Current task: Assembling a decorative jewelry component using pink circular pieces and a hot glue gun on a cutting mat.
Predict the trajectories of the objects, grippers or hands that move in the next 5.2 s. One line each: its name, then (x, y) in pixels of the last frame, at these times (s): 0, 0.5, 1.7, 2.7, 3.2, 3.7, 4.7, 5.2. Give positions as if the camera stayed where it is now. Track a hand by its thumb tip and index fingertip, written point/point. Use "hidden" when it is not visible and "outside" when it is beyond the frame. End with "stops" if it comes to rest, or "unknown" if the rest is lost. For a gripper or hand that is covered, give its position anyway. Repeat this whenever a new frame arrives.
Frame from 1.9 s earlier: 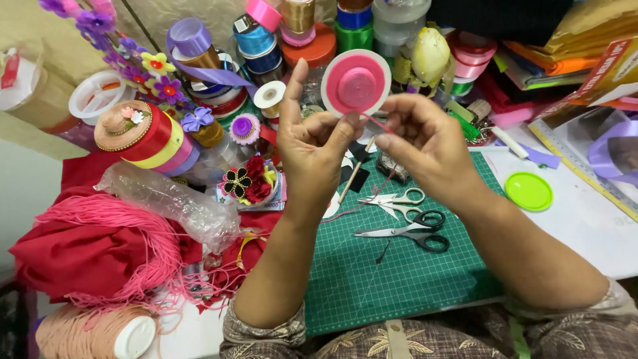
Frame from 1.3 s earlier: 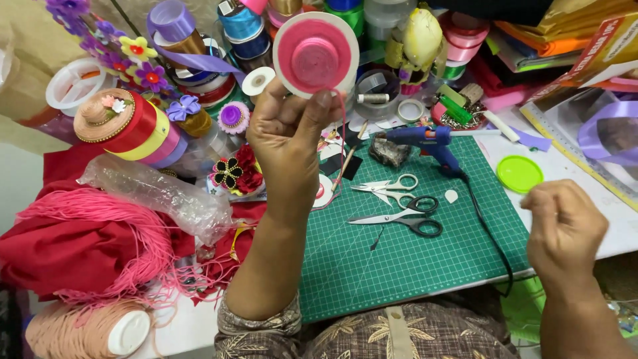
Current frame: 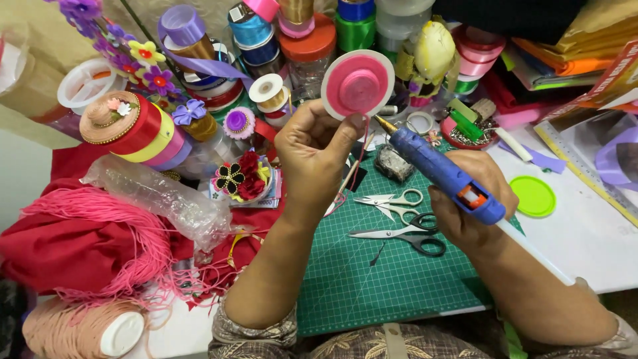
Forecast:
pink yarn-covered hat-shaped disc with white rim: (357, 86) (361, 88) (366, 90) (365, 89) (370, 92) (376, 96) (377, 97) (332, 75)
blue hot glue gun: (445, 174) (443, 174) (442, 172) (453, 163) (466, 156) (476, 150) (478, 150) (448, 118)
pink yarn strand: (359, 162) (362, 162) (365, 163) (366, 160) (368, 165) (371, 166) (372, 165) (352, 158)
left hand: (362, 118)/(350, 105) (364, 119)/(354, 112) (370, 117)/(360, 107) (370, 117)/(360, 108) (371, 123)/(364, 117) (375, 126)/(368, 122) (377, 125)/(369, 114) (337, 109)/(332, 93)
right hand: (436, 184)/(442, 167) (436, 182)/(441, 168) (431, 179)/(439, 168) (440, 174)/(448, 165) (454, 168)/(460, 159) (462, 161)/(470, 154) (460, 161)/(471, 156) (442, 136)/(441, 139)

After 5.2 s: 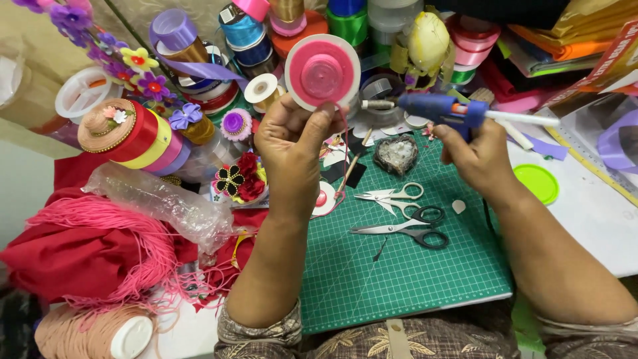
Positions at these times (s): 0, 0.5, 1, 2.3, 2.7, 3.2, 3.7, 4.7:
pink yarn-covered hat-shaped disc with white rim: (322, 73) (299, 67) (302, 67) (344, 94) (355, 71) (347, 76) (346, 77) (343, 84)
blue hot glue gun: (444, 110) (430, 142) (414, 159) stops
pink yarn strand: (346, 155) (329, 155) (330, 156) (383, 173) (381, 169) (379, 168) (379, 167) (386, 165)
left hand: (329, 107)/(323, 91) (307, 104)/(304, 93) (310, 105)/(306, 89) (337, 128)/(333, 109) (349, 122)/(323, 75) (345, 118)/(317, 78) (348, 126)/(316, 78) (351, 125)/(301, 65)
right hand: (438, 128)/(438, 131) (436, 162)/(436, 147) (478, 131)/(505, 95) (370, 120)/(372, 115) (375, 97)/(379, 108) (366, 100)/(375, 113) (367, 102)/(377, 115) (371, 107)/(377, 107)

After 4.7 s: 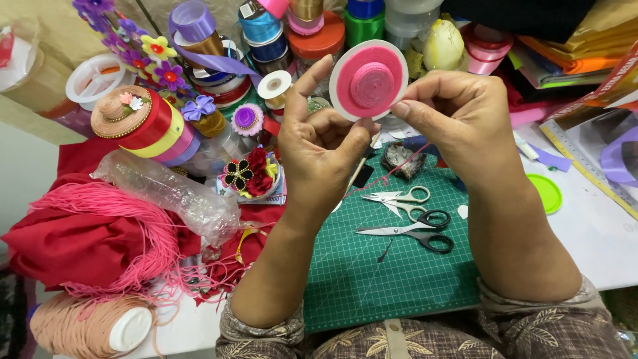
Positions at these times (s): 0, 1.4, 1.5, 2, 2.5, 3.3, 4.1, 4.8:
pink yarn-covered hat-shaped disc with white rim: (369, 81) (356, 76) (355, 76) (365, 82) (371, 86) (358, 93) (359, 92) (363, 94)
pink yarn strand: (405, 164) (400, 164) (402, 162) (407, 158) (404, 166) (396, 171) stops
left hand: (375, 121)/(329, 60) (370, 113)/(301, 58) (368, 114)/(294, 57) (373, 118)/(298, 52) (372, 124)/(308, 51) (378, 124)/(305, 52) (378, 122)/(288, 52) (380, 124)/(294, 50)
right hand: (394, 106)/(399, 106) (383, 111)/(386, 110) (389, 107)/(392, 109) (397, 100)/(399, 99) (400, 101)/(404, 105) (391, 117)/(389, 112) (388, 104)/(388, 111) (388, 106)/(393, 116)

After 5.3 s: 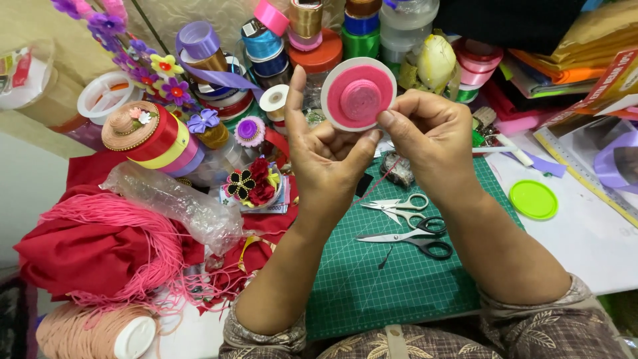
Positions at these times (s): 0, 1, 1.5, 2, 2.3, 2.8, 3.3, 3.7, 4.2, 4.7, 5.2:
pink yarn-covered hat-shaped disc with white rim: (359, 95) (349, 102) (361, 96) (363, 92) (359, 98) (345, 99) (370, 109) (375, 113) (376, 111) (387, 104) (386, 113)
pink yarn strand: (384, 177) (385, 176) (384, 176) (385, 176) (386, 176) (368, 162) (353, 157) (358, 157) (388, 161) (393, 162) (393, 165)
left hand: (378, 133)/(300, 72) (366, 132)/(290, 69) (370, 133)/(278, 65) (257, 120)/(283, 134) (312, 113)/(306, 77) (347, 120)/(267, 70) (374, 130)/(320, 103) (377, 128)/(336, 106) (376, 131)/(303, 73) (347, 118)/(341, 104) (349, 118)/(349, 112)
right hand: (380, 113)/(380, 118) (375, 121)/(375, 126) (384, 115)/(387, 122) (389, 111)/(389, 119) (387, 115)/(384, 120) (375, 113)/(389, 81) (382, 113)/(385, 110) (390, 107)/(393, 113) (450, 58)/(444, 67) (412, 93)/(408, 85) (410, 103)/(409, 94)

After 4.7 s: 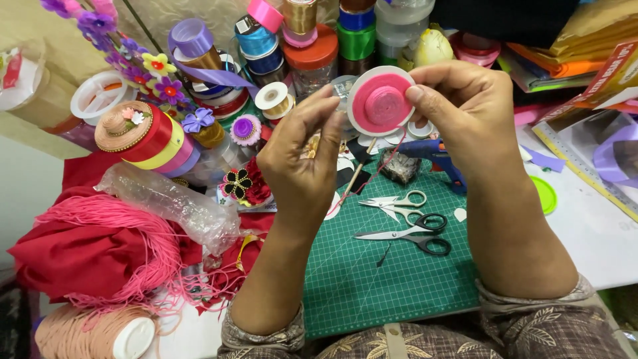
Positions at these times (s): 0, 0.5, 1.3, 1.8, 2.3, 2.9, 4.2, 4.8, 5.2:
pink yarn-covered hat-shaped disc with white rim: (382, 101) (381, 110) (384, 103) (393, 93) (376, 111) (352, 117) (349, 117) (354, 122) (355, 123)
pink yarn strand: (389, 160) (389, 163) (390, 162) (392, 159) (386, 167) (363, 168) (363, 168) (370, 176) (369, 176)
left hand: (340, 116)/(335, 102) (343, 116)/(343, 110) (262, 105)/(283, 116) (312, 111)/(322, 99) (363, 132)/(356, 91) (375, 132)/(355, 108) (373, 135)/(347, 101) (372, 142)/(352, 111) (371, 142)/(354, 113)
right hand: (407, 89)/(403, 81) (405, 99)/(404, 90) (407, 92)/(405, 84) (418, 82)/(421, 78) (401, 99)/(399, 91) (398, 117)/(397, 116) (416, 100)/(413, 126) (380, 145)/(373, 133) (375, 147)/(377, 137)

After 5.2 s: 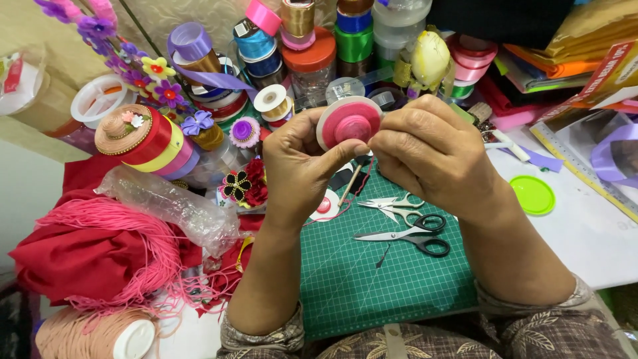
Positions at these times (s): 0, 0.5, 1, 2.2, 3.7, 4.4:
pink yarn-covered hat-shaped disc with white rim: (351, 125) (348, 125) (340, 121) (363, 120) (324, 103) (316, 106)
blue hot glue gun: (420, 153) (420, 153) (420, 153) (420, 153) (420, 153) (452, 127)
pink yarn strand: (366, 177) (363, 178) (358, 172) (344, 191) (354, 167) (347, 171)
left hand: (367, 144)/(350, 115) (370, 145)/(349, 116) (362, 137)/(342, 111) (368, 137)/(356, 117) (329, 110)/(320, 91) (318, 114)/(315, 94)
right hand: (371, 149)/(373, 139) (374, 146)/(377, 147) (369, 162)/(371, 140) (378, 139)/(377, 136) (489, 176)/(497, 172) (458, 145)/(448, 144)

